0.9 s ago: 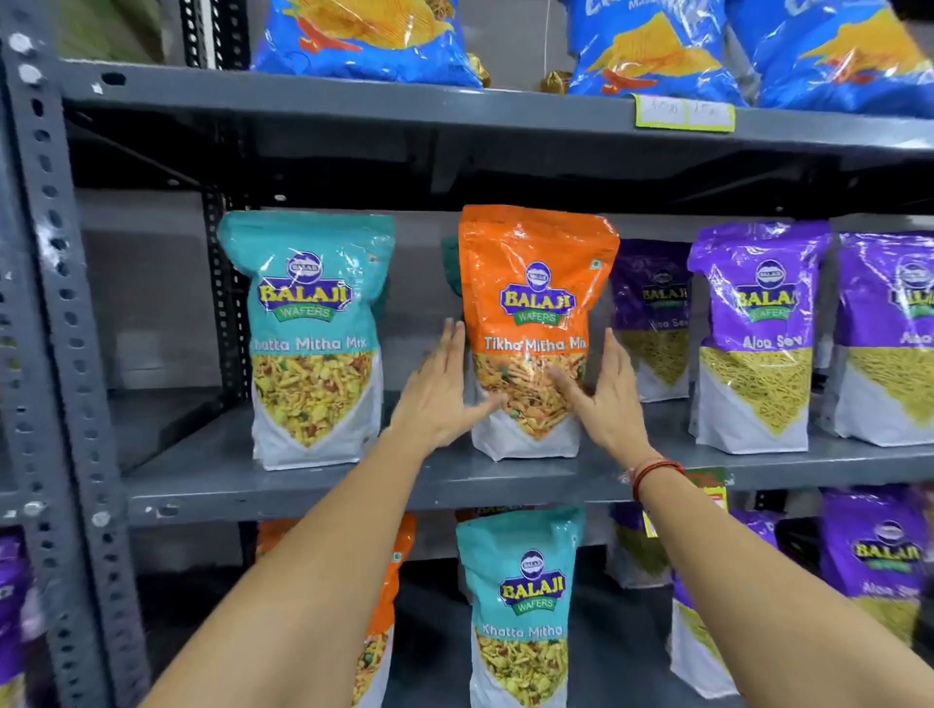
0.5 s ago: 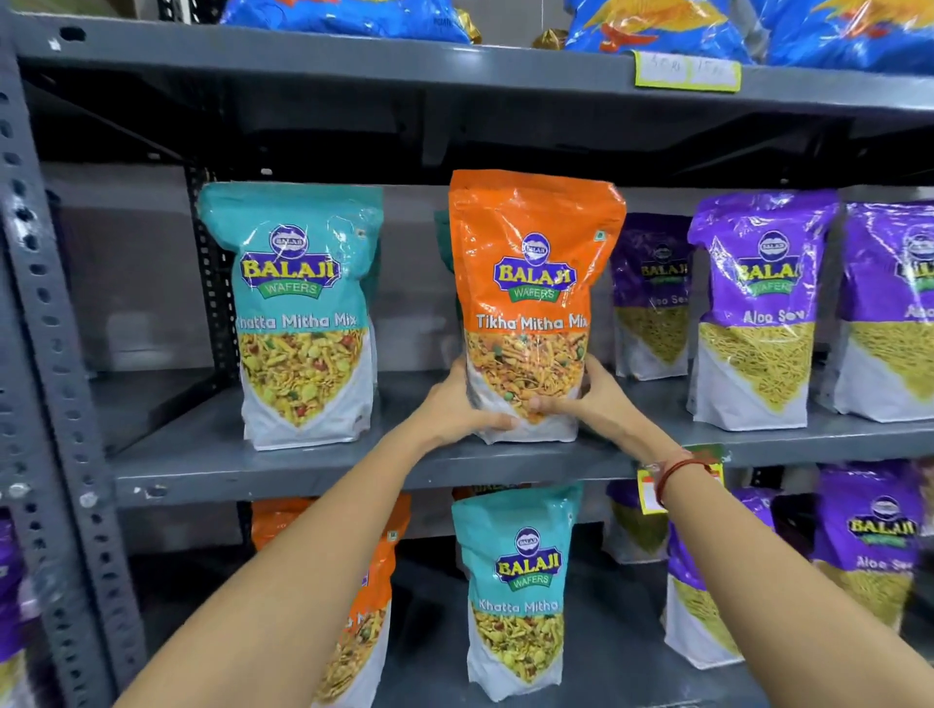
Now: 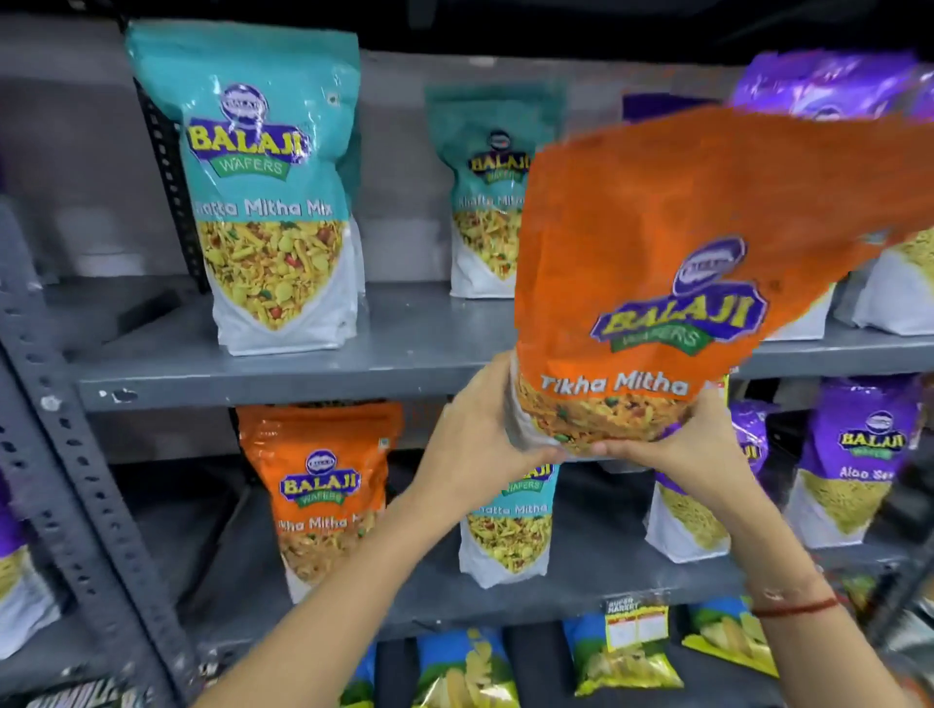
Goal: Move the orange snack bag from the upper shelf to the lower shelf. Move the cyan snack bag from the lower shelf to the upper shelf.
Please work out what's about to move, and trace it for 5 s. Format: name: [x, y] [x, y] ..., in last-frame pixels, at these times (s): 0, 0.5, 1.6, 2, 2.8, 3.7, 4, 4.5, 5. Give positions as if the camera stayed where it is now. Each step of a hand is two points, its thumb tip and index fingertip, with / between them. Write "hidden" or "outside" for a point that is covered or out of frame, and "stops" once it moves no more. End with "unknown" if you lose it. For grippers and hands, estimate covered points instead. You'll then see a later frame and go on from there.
orange Tikha Mitha snack bag: [664, 299] [646, 477] [627, 496] stops
cyan Khatta Mitha snack bag: [511, 517] [511, 517] [511, 517] [513, 475] [452, 545] [499, 157] [529, 167] [529, 186] [538, 188]
left hand: [582, 454]/[546, 360] [621, 555]/[586, 497] [507, 567]/[503, 561] [503, 585]/[471, 541] [440, 639]/[403, 576] [475, 314]/[422, 286] [511, 317]/[460, 300] [487, 333]/[472, 296] [499, 336]/[484, 312]
right hand: [593, 461]/[626, 383] [627, 560]/[646, 512] [528, 590]/[559, 566] [489, 560]/[540, 524] [438, 625]/[480, 572] [485, 280]/[537, 226] [512, 290]/[549, 243] [537, 311]/[561, 276] [545, 313]/[568, 277]

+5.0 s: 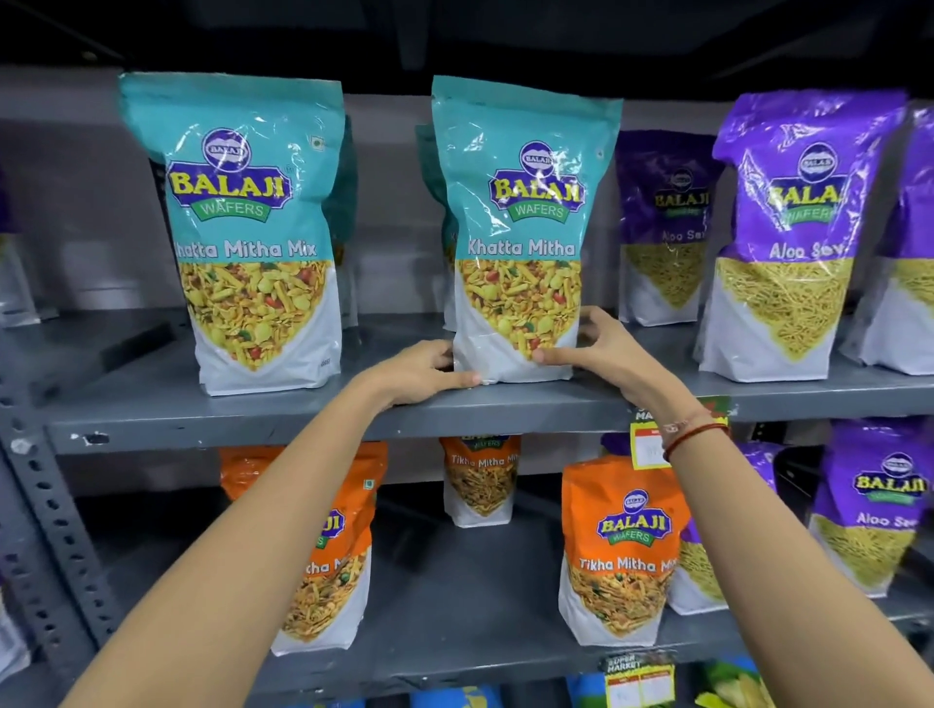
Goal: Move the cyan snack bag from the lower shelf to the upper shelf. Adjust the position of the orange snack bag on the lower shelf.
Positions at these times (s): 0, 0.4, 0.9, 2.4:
orange Tikha Mitha snack bag: [623, 549] [623, 549] [625, 543] [505, 531]
cyan Khatta Mitha snack bag: [521, 231] [518, 260] stops
left hand: [484, 378]/[471, 351] [511, 384]/[511, 368] [592, 617]/[554, 551] [474, 599]/[456, 566]
right hand: [530, 356]/[557, 317] [577, 362]/[602, 342] [616, 598]/[650, 560] [496, 601]/[540, 563]

